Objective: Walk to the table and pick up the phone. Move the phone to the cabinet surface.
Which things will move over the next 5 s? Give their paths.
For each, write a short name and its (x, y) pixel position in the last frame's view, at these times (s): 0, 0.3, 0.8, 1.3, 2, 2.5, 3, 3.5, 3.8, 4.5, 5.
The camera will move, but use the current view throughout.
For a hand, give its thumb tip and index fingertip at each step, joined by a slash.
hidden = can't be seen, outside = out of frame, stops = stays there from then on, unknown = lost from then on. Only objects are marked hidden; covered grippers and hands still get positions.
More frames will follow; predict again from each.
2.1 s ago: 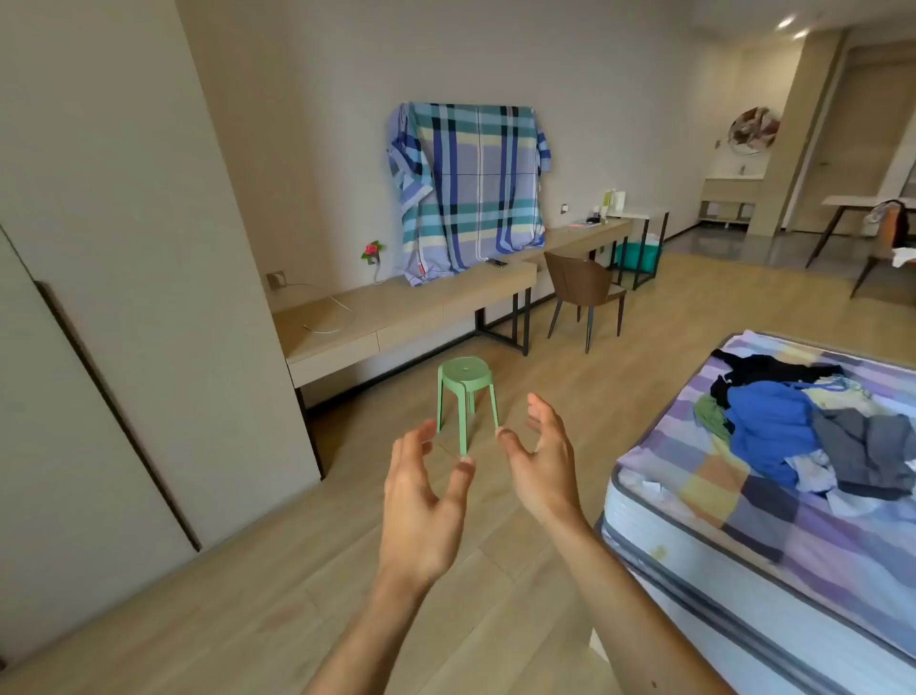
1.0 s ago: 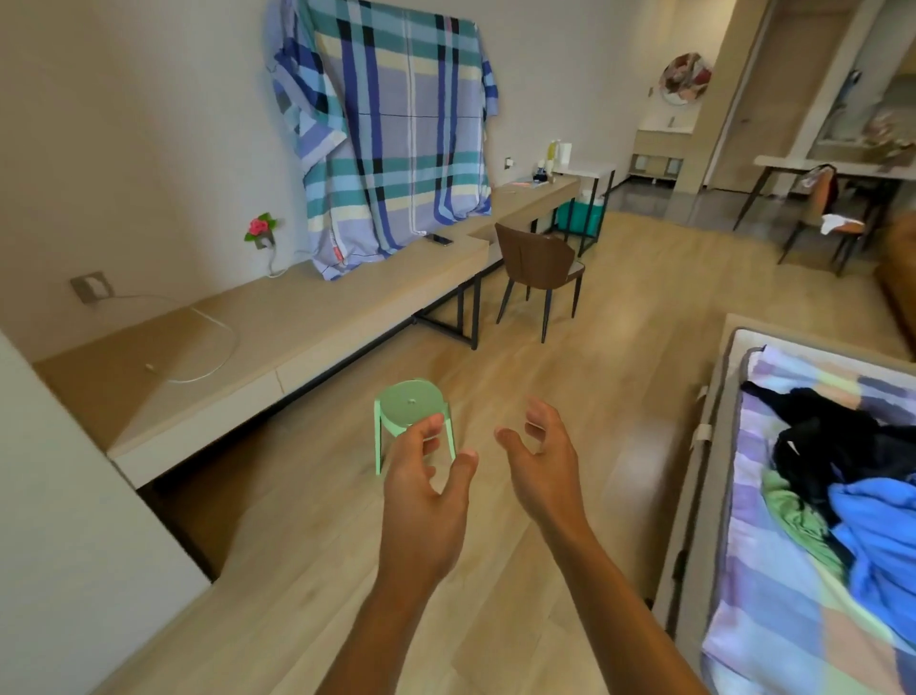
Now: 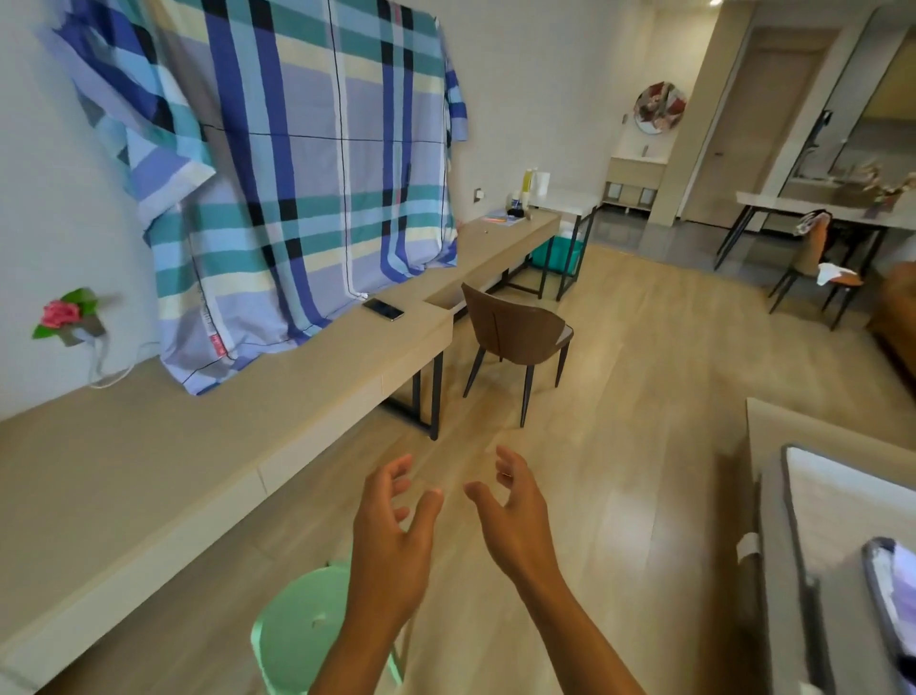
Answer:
black smartphone: (382, 308) (382, 308) (382, 308) (382, 308) (382, 304) (383, 320) (364, 317) (329, 336) (346, 380) (252, 615) outside
left hand: (434, 483)/(416, 453) (451, 361)/(436, 345) (459, 273)/(446, 265) (406, 252)/(395, 252) (371, 263)/(361, 269) (355, 269)/(345, 276) (351, 274)/(341, 281) (348, 299)/(340, 310) (386, 348)/(378, 367) (372, 578)/(357, 624) outside
right hand: (469, 479)/(498, 441) (471, 368)/(492, 350) (471, 285)/(477, 277) (416, 265)/(422, 262) (380, 292)/(386, 291) (382, 314)/(392, 306) (368, 308)/(363, 312) (324, 309)/(333, 335) (345, 356)/(355, 376) (238, 601)/(254, 619) outside

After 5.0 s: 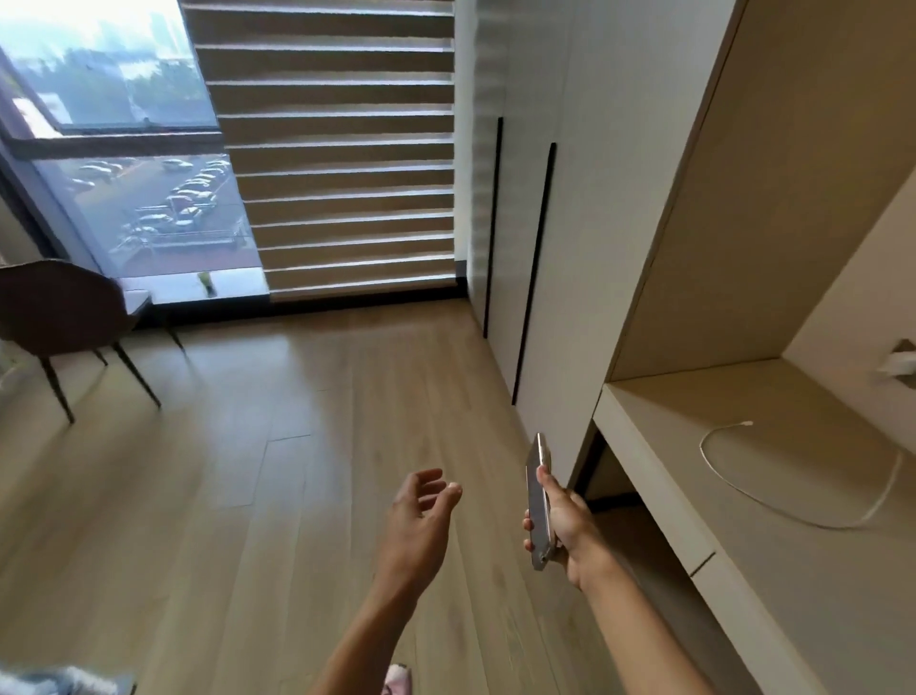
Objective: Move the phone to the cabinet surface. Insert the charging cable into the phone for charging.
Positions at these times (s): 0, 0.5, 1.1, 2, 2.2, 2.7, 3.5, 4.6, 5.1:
black smartphone: (540, 502) (605, 404) (715, 379) (743, 358) (738, 379) (734, 393) (733, 393) (741, 397) (742, 393)
white charging cable: (879, 503) (879, 503) (879, 503) (879, 503) (879, 503) (879, 503) (879, 503) (853, 479) (852, 477)
left hand: (455, 484)/(449, 469) (565, 355)/(564, 353) (706, 339)/(699, 342) (750, 379)/(737, 377) (747, 398)/(727, 389) (738, 416)/(720, 396) (707, 376)/(698, 387) (752, 413)/(732, 396) (757, 406)/(740, 399)
right hand: (534, 468)/(529, 496) (612, 382)/(596, 412) (723, 366)/(703, 390) (753, 373)/(736, 380) (739, 407)/(729, 416) (722, 438)/(717, 437) (734, 411)/(731, 419) (724, 408)/(714, 406) (726, 402)/(713, 406)

